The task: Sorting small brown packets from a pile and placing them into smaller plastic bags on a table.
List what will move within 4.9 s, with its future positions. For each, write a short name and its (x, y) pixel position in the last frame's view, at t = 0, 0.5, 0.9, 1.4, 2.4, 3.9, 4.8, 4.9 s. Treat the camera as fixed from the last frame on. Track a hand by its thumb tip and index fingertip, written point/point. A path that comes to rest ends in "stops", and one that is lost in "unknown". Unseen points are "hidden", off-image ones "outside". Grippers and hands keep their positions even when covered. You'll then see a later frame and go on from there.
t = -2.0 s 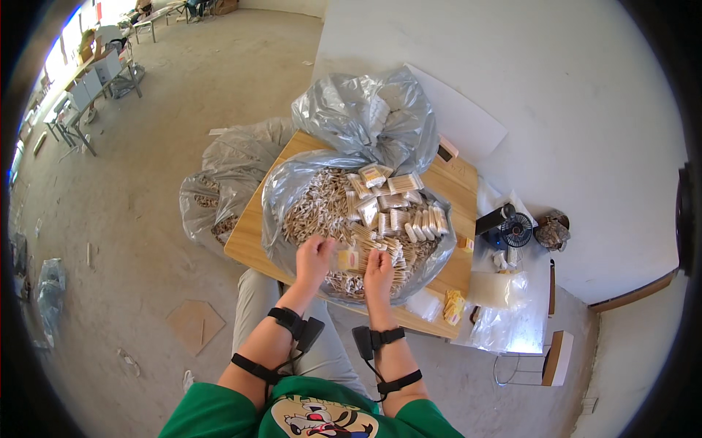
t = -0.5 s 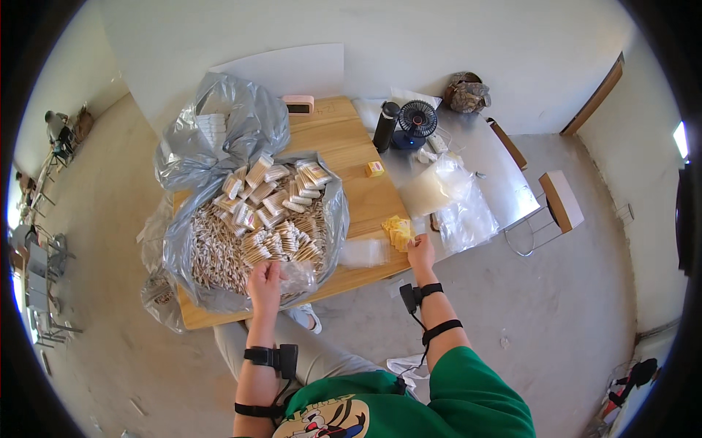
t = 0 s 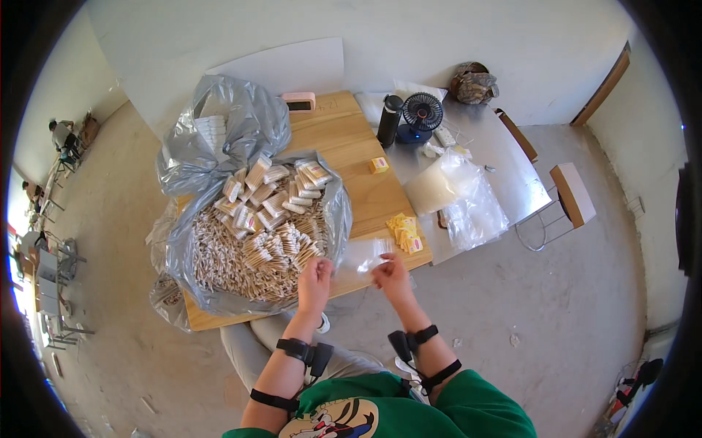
small clear plastic bag: hidden hidden hidden hidden (275, 243) (283, 276) (289, 271) (289, 270)
bundle of cotton swabs: hidden hidden hidden hidden (275, 243) (284, 277) hidden hidden
left hand: (326, 263)/(326, 265) (263, 254)/(251, 244) (290, 251)/(287, 237) (276, 266)/(271, 244) (263, 259)/(268, 263) (280, 272)/(279, 273) stops
right hand: (374, 270)/(381, 258) (383, 245)/(390, 236) (379, 268)/(381, 261) (294, 233)/(287, 220) (290, 240)/(291, 231) (283, 274)/(278, 261) (285, 262)/(284, 256) (286, 262)/(285, 256)

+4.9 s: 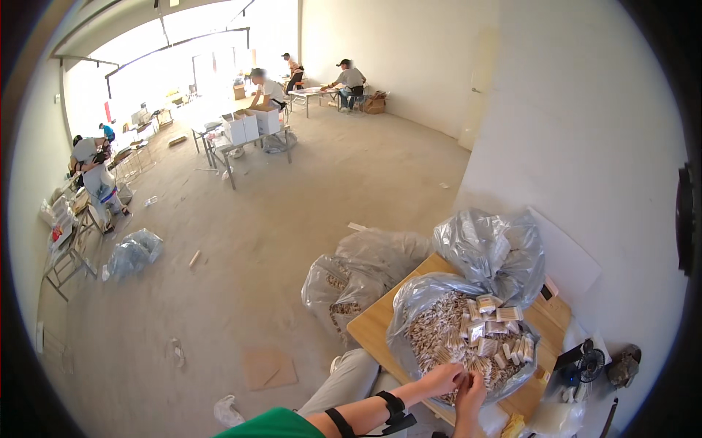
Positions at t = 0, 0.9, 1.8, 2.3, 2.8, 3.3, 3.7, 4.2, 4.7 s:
small clear plastic bag: (462, 382) (470, 376) (456, 366) (461, 368) (462, 367) (470, 368) (464, 364) (457, 362) (434, 337)
bundle of cotton swabs: hidden (472, 376) (459, 367) (462, 370) (463, 368) (471, 370) (469, 364) (464, 363) (471, 356)
left hand: (460, 378)/(457, 376) (464, 367)/(455, 371) (460, 365)/(461, 358) (468, 360)/(465, 358) (469, 353)/(464, 355) (471, 354)/(470, 354) (463, 350)/(459, 353) (456, 344)/(449, 349) (430, 321)/(423, 325)
right hand: (468, 377)/(471, 374) (478, 383)/(481, 377) (469, 362)/(468, 364) (472, 362)/(472, 365) (478, 359)/(477, 362) (486, 353)/(485, 355) (483, 364)/(478, 365) (482, 359)/(477, 364) (486, 352)/(484, 358)

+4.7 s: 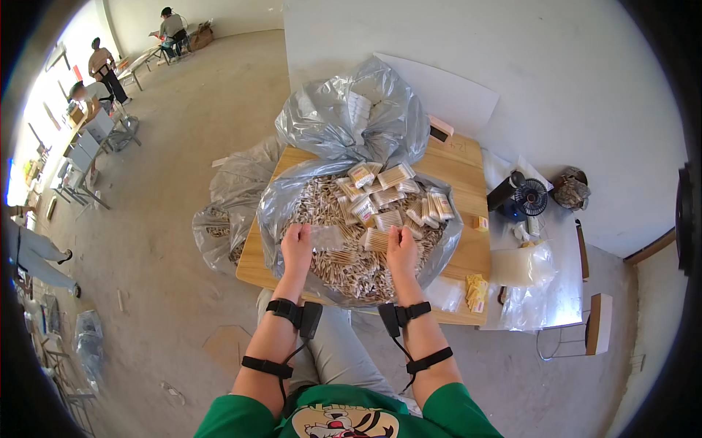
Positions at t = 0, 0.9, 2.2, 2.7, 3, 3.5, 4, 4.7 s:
small clear plastic bag: (326, 238) (319, 252) (340, 257) (373, 267) (422, 294) (438, 288) hidden hidden
yellow paper label: hidden (372, 227) (445, 268) (472, 300) stops
bundle of cotton swabs: (377, 240) (371, 226) hidden hidden hidden hidden hidden hidden
left hand: (307, 226)/(304, 233) (298, 243)/(297, 257) (323, 243)/(324, 256) (362, 254)/(364, 264) (415, 285)/(409, 293) (349, 252)/(350, 259) (345, 257)/(342, 256) (330, 258)/(330, 258)
right hand: (392, 228)/(394, 235) (373, 235)/(378, 228) (446, 268)/(451, 267) (473, 302)/(479, 303) (436, 307)/(445, 298) (452, 292)/(465, 289) (439, 274)/(442, 268) (419, 215)/(423, 209)

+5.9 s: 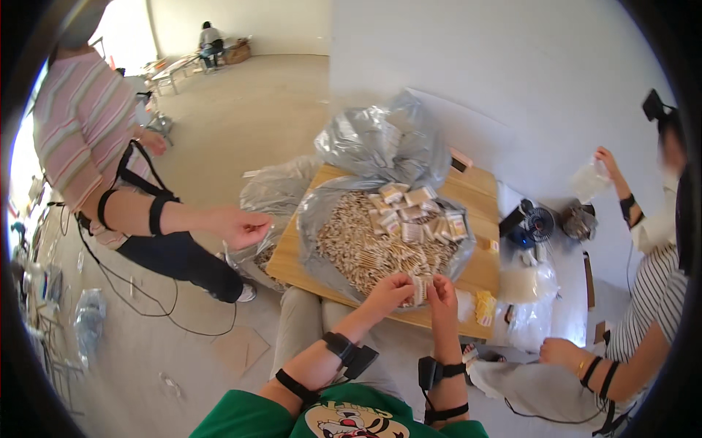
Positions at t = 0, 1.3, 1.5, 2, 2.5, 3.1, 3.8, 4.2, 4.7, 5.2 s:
clear packet of cotton swabs: (420, 289) (371, 277) (372, 276) (376, 279) (385, 280) (405, 282) (391, 280) (392, 278) (394, 287) (388, 286)
left hand: (414, 286)/(412, 291) (364, 273)/(363, 277) (364, 273)/(363, 276) (368, 273)/(366, 276) (379, 276)/(378, 278) (401, 283)/(402, 288) (388, 280)/(391, 284) (390, 280)/(392, 284) (391, 281)/(391, 288) (384, 279)/(387, 285)
right hand: (429, 286)/(433, 275) (396, 218)/(392, 218) (417, 238)/(411, 239) (500, 329)/(497, 328) (508, 333)/(503, 332) (414, 305)/(420, 290) (402, 289)/(402, 284) (403, 289)/(404, 284) (401, 287)/(405, 281) (396, 289)/(399, 282)

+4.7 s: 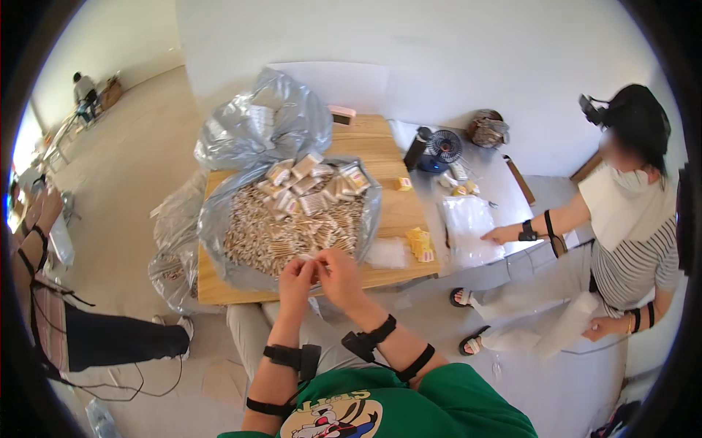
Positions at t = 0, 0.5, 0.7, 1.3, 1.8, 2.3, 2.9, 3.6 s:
left hand: (311, 261)/(314, 268) (303, 263)/(308, 267) (306, 263)/(309, 268) (307, 262)/(307, 265) (310, 261)/(309, 264) (308, 259)/(308, 262) (309, 250)/(310, 252) (325, 253)/(324, 257)
right hand: (321, 263)/(321, 257) (316, 269)/(315, 261) (316, 266)/(316, 257) (315, 259)/(313, 249) (317, 258)/(316, 246) (322, 256)/(324, 243) (328, 251)/(327, 250) (330, 260)/(337, 260)

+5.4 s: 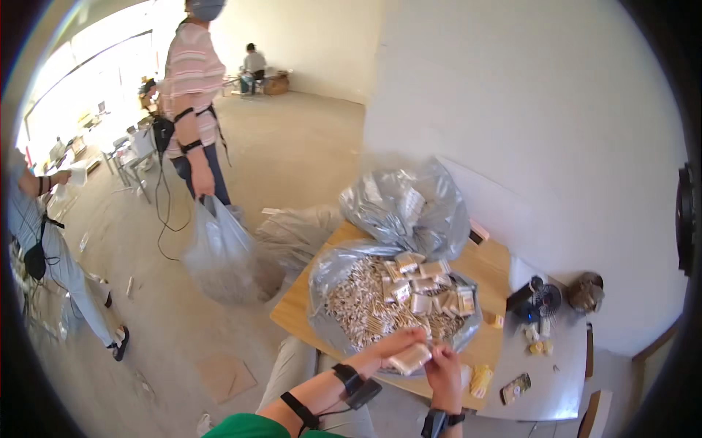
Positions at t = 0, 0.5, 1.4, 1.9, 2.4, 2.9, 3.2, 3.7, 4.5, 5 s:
clear packet of cotton swabs: (410, 358) (400, 321) (410, 329) (416, 333) (420, 340) (418, 334) (416, 338) (409, 338) (413, 339) (404, 337)
left hand: (421, 331)/(424, 339) (388, 307)/(392, 311) (403, 311)/(392, 317) (403, 305)/(400, 280) (409, 244)/(409, 221) (413, 324)/(404, 327) (414, 329)/(411, 325) (402, 321)/(393, 327) (405, 325)/(399, 329) (395, 320)/(388, 326)
right hand: (436, 348)/(436, 353) (415, 335)/(417, 336) (418, 330)/(417, 330) (430, 337)/(431, 335) (434, 344)/(435, 342) (428, 337)/(427, 335) (432, 339)/(427, 340) (428, 337)/(422, 341) (428, 332)/(423, 337) (422, 332)/(416, 339)

